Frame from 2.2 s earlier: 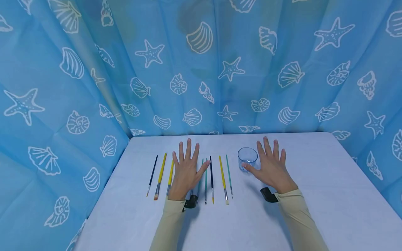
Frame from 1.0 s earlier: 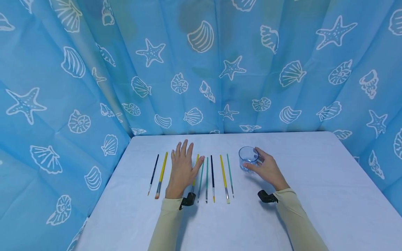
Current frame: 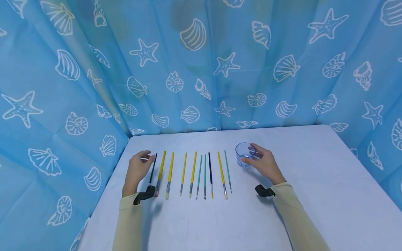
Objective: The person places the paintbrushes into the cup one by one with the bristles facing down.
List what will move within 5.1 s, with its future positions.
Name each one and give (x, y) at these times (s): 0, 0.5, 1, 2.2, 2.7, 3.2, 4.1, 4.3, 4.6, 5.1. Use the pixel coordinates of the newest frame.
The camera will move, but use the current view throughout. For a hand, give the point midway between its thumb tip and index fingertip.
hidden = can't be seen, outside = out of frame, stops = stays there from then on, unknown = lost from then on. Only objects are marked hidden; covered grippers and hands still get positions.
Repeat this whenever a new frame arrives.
thin black paintbrush: (152, 174) (152, 174) (150, 175) (154, 167) (164, 158) (179, 149) (202, 134) (208, 134) (218, 132) (228, 134)
left hand: (159, 153) (154, 166) (156, 173) (158, 159) (166, 150) (181, 142) (203, 130) (209, 129) (218, 127) (229, 129)

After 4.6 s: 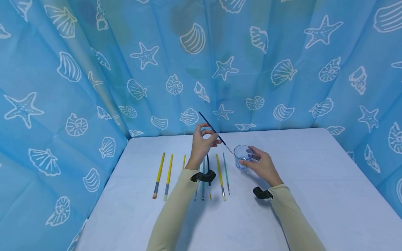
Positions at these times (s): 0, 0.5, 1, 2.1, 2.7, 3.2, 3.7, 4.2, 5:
thin black paintbrush: (217, 134) (227, 136) (233, 141) (239, 143) stops
left hand: (216, 129) (227, 131) (234, 136) (233, 141) (212, 141) (187, 143) (165, 147) (162, 157) (163, 169)

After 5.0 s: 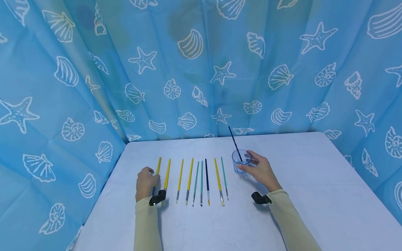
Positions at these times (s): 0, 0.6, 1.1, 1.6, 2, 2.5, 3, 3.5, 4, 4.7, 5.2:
wide yellow paintbrush with orange bristles: (156, 181) (155, 181) (154, 178) (156, 172) (161, 168) (168, 161) (179, 156) (191, 149) (203, 143) (218, 141) (224, 143)
left hand: (161, 173) (162, 175) (160, 169) (159, 159) (161, 153) (167, 148) (177, 144) (188, 139) (200, 134) (214, 132) (222, 134)

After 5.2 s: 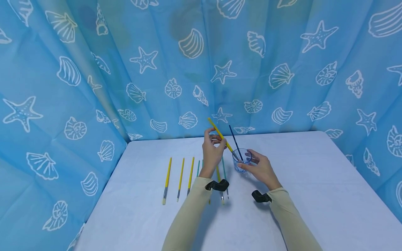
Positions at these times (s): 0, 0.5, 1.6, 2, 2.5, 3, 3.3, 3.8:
wide yellow paintbrush with orange bristles: (225, 142) (230, 145) (229, 151) stops
left hand: (223, 133) (227, 136) (224, 138) (219, 139) (202, 142) (181, 148) (174, 154) (170, 166)

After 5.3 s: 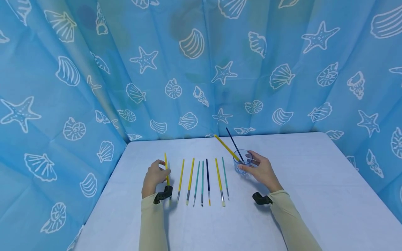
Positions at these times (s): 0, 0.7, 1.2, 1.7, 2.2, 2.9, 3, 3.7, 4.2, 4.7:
wide yellow paintbrush with pale bristles: (168, 178) (171, 173) (176, 166) (184, 157) (195, 150) (210, 142) (212, 142) (222, 140) (226, 142) (228, 144)
left hand: (172, 167) (171, 157) (174, 150) (181, 143) (190, 138) (204, 132) (207, 131) (218, 131) (224, 135) (228, 137)

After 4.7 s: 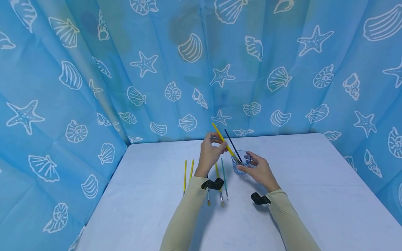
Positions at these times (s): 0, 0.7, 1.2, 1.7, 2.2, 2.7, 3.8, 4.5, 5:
thin yellow paintbrush: (185, 181) (185, 181) (185, 181) (185, 181) (185, 181) (185, 181) (178, 183) (178, 178) (183, 169)
left hand: (226, 138) (223, 141) (206, 144) (190, 152) (185, 161) (189, 171) (181, 174) (180, 166) (182, 156)

